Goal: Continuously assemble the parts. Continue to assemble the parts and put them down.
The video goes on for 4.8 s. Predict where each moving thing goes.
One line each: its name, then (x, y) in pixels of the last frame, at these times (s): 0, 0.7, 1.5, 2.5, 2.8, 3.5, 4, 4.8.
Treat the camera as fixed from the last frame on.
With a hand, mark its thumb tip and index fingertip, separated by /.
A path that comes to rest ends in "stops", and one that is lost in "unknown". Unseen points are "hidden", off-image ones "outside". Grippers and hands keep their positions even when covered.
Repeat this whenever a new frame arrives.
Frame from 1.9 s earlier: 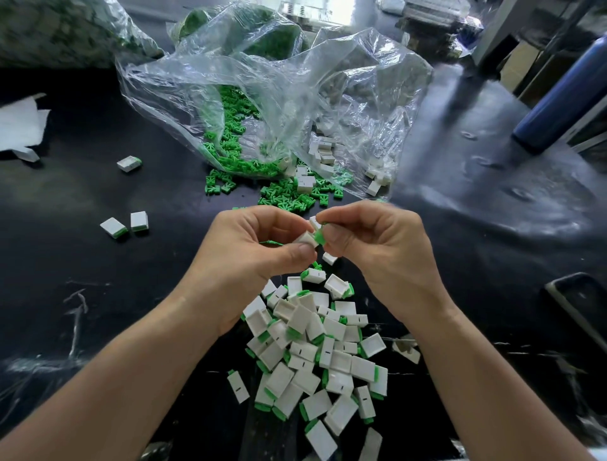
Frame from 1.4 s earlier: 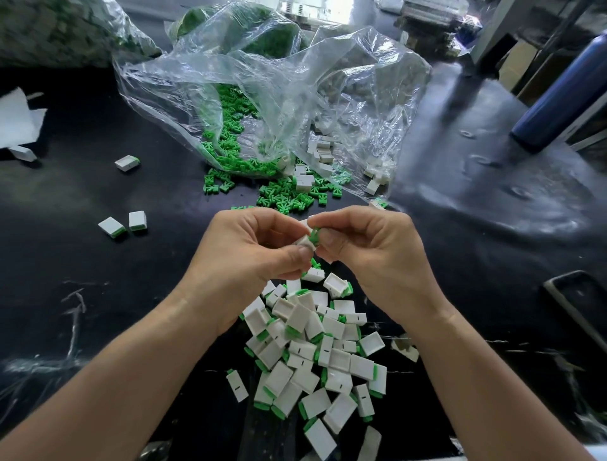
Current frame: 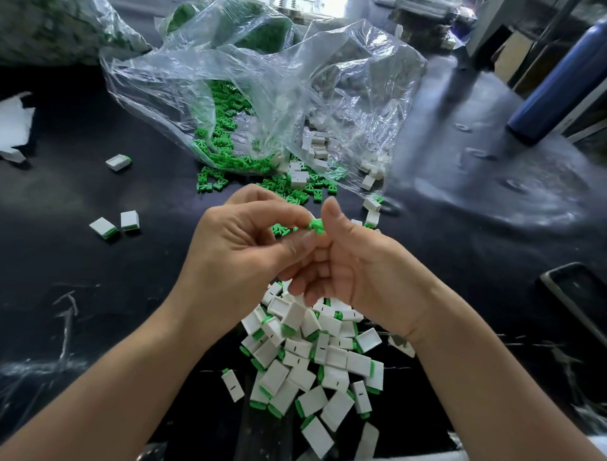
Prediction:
white plastic housing: hidden hidden (320, 247) hidden hidden (303, 328) stops
green plastic clip: (317, 226) (318, 235) (321, 233) hidden hidden hidden (311, 316) (311, 316)
white plastic housing: hidden hidden hidden (380, 239) (380, 239) (349, 237) (331, 236) (302, 244)
left hand: (338, 246)/(331, 219) (336, 250)/(334, 235) (318, 245)/(338, 232) (302, 260)/(325, 263) (300, 260)/(322, 263) (342, 304)/(335, 308) (312, 255)/(314, 224) (310, 252)/(316, 236)
right hand: (314, 200)/(279, 265) (321, 209)/(297, 280) (313, 212)/(294, 277) (291, 231)/(278, 269) (291, 226)/(269, 260) (362, 231)/(371, 228) (324, 245)/(334, 230) (381, 207)/(382, 212)

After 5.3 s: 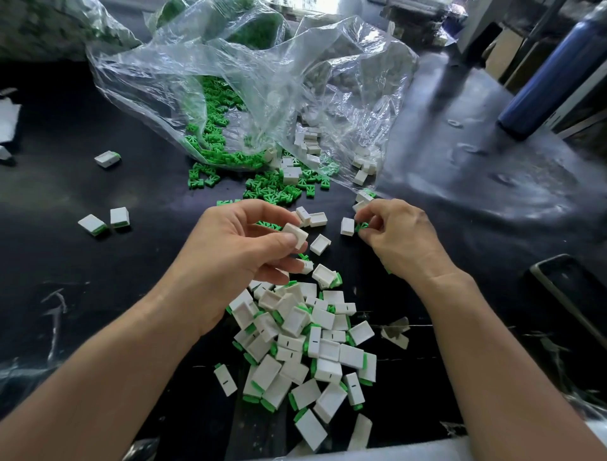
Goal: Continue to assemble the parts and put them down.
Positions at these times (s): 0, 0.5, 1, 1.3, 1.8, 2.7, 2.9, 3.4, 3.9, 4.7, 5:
white plastic housing: (295, 236) (296, 239) (298, 232) (299, 237) (298, 238) (301, 243) (302, 245) (298, 249) (303, 246) (313, 241) (314, 239)
green plastic clip: (361, 226) (365, 230) (341, 222) (317, 221) (312, 228) (310, 253) (312, 243) (308, 248) (313, 226) (315, 232) (315, 227)
left hand: (301, 241)/(308, 230) (300, 243)/(309, 223) (301, 239)/(305, 231) (305, 252)/(307, 238) (304, 249)/(305, 237) (313, 264)/(317, 261) (318, 258)/(319, 254) (311, 263)/(316, 255) (315, 245)/(316, 226) (324, 246)/(325, 223) (308, 234)/(326, 220)
right hand: (359, 226)/(350, 216) (355, 231)/(357, 215) (338, 220)/(340, 210) (317, 219)/(311, 208) (308, 227)/(304, 218) (305, 250)/(296, 248) (305, 242)/(299, 236) (303, 249)/(298, 247) (305, 208)/(302, 215) (314, 210)/(292, 265) (311, 203)/(283, 265)

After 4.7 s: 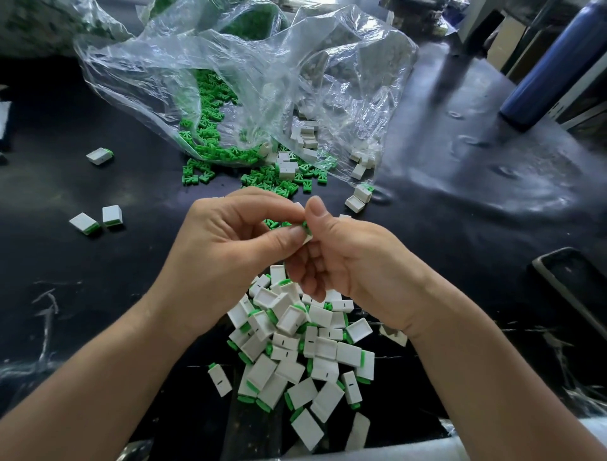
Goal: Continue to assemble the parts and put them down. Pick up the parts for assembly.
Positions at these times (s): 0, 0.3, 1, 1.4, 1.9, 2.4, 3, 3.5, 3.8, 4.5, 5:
white plastic housing: (307, 238) (308, 236) (311, 230) (303, 236) (295, 242) (291, 240) (287, 238) (305, 266) (316, 284) stops
green plastic clip: (306, 228) (305, 223) (312, 219) (306, 227) hidden hidden (295, 222) hidden hidden hidden hidden
white plastic housing: (343, 222) (343, 222) (343, 222) (343, 222) (343, 222) (343, 222) (344, 224) (345, 225) (311, 230) (294, 228) (299, 236)
green plastic clip: (392, 261) (392, 261) (392, 261) (392, 261) (392, 261) (392, 261) hidden hidden hidden (386, 264) (378, 260)
left hand: (318, 242)/(320, 219) (302, 230)/(320, 215) (309, 230)/(322, 222) (295, 231)/(317, 224) (296, 240)/(321, 240) (295, 247)/(315, 243) (294, 231)/(310, 227) (330, 283)/(331, 288) (322, 245)/(313, 192) (309, 235)/(305, 228) (307, 247)/(313, 233)
right hand: (307, 205)/(286, 262) (304, 198)/(277, 262) (309, 192)/(287, 254) (294, 195)/(272, 256) (295, 212)/(273, 262) (282, 212)/(275, 262) (321, 184)/(324, 219) (337, 224)/(335, 210) (308, 225)/(299, 229) (377, 274)/(385, 258) (373, 264)/(384, 259)

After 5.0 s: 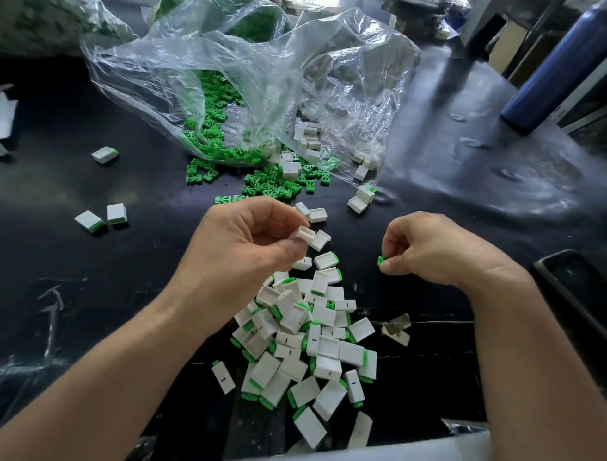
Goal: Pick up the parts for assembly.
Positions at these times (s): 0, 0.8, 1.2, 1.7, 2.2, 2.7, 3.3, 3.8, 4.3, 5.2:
white plastic housing: (303, 235) (304, 234) (302, 233) (301, 243) (299, 248) (303, 224) (305, 225) hidden hidden (301, 243)
green plastic clip: (380, 260) (313, 223) (312, 227) (309, 241) (310, 231) (312, 218) (313, 219) (303, 221) (309, 215) hidden
left hand: (310, 246)/(317, 232) (318, 243)/(315, 237) (319, 244)/(317, 236) (314, 253)/(311, 249) (312, 261)/(312, 258) (317, 234)/(322, 215) (318, 241)/(326, 216) (323, 235)/(326, 216) (318, 230)/(329, 221) (302, 246)/(313, 248)
right hand: (375, 264)/(386, 259) (312, 222)/(305, 215) (309, 229)/(309, 218) (303, 243)/(307, 239) (299, 250)/(300, 246) (322, 193)/(305, 237) (316, 195)/(285, 272) (300, 194)/(283, 253) (301, 194)/(284, 250) (291, 217)/(267, 251)

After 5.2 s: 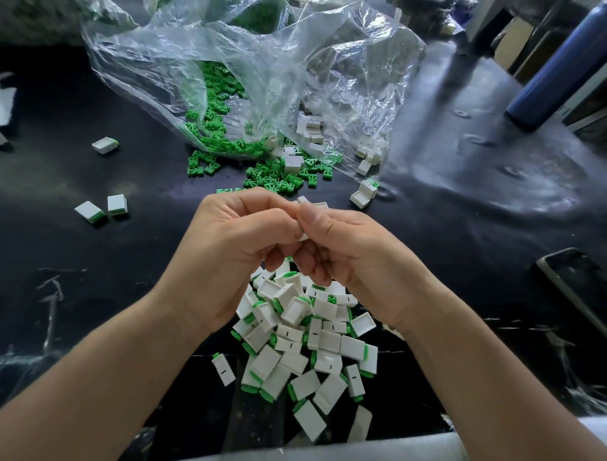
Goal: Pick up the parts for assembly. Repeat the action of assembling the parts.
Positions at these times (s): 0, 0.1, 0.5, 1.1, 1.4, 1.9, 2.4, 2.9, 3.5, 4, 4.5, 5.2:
white plastic housing: (303, 236) (302, 235) (301, 233) (301, 231) (287, 215) (311, 315) stops
green plastic clip: hidden hidden hidden hidden (294, 200) (306, 250) (319, 303) stops
white plastic housing: (322, 235) (322, 235) (322, 235) (322, 235) (322, 235) (318, 236) (310, 225) (271, 206) (274, 208) (297, 219) (298, 219) (300, 233)
green plastic clip: hidden hidden hidden hidden (295, 223) (295, 223) (295, 223) (295, 223) (309, 213) (313, 204) (309, 213) (308, 228)
left hand: (304, 239)/(315, 241) (309, 245)/(319, 237) (297, 238)/(312, 246) (303, 229)/(324, 233) (292, 207)/(314, 208) (348, 257)/(342, 274) (308, 245)/(310, 208) (278, 210)/(278, 191) (281, 214)/(282, 194) (305, 228)/(306, 217) (304, 228)/(310, 215) (307, 237)/(313, 232)
right hand: (293, 208)/(269, 244) (294, 210)/(277, 246) (283, 210)/(278, 252) (297, 192)/(277, 255) (339, 172)/(320, 222) (314, 220)/(315, 220) (302, 216)/(310, 212) (306, 217)/(292, 208) (305, 219)/(313, 216) (307, 208)/(302, 196) (307, 215)/(304, 207) (304, 227)/(303, 224)

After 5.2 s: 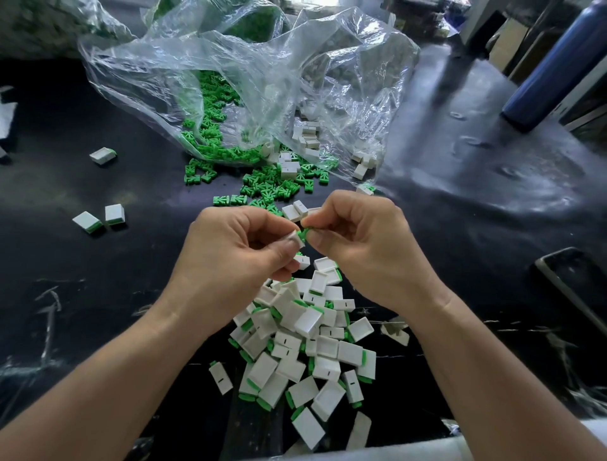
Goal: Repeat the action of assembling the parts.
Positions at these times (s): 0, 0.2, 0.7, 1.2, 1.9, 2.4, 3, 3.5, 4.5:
white plastic housing: (295, 240) (292, 230) hidden hidden hidden (307, 237) (299, 246) (299, 247) (298, 266)
green plastic clip: (303, 234) (300, 227) (299, 222) (313, 228) (310, 225) (309, 223) hidden hidden (310, 254)
left hand: (303, 243)/(308, 238) (307, 239)/(308, 229) (308, 233)/(314, 225) (325, 246)/(327, 220) (317, 245)/(325, 229) (305, 232)/(319, 225) (297, 242)/(321, 249) (296, 245)/(320, 250) (309, 260)/(318, 266)
right hand: (300, 233)/(298, 230) (301, 223)/(294, 217) (300, 221)/(284, 211) (307, 193)/(277, 276) (291, 205)/(266, 260) (301, 200)/(264, 263) (281, 210)/(269, 274) (290, 220)/(266, 263) (319, 191)/(326, 228)

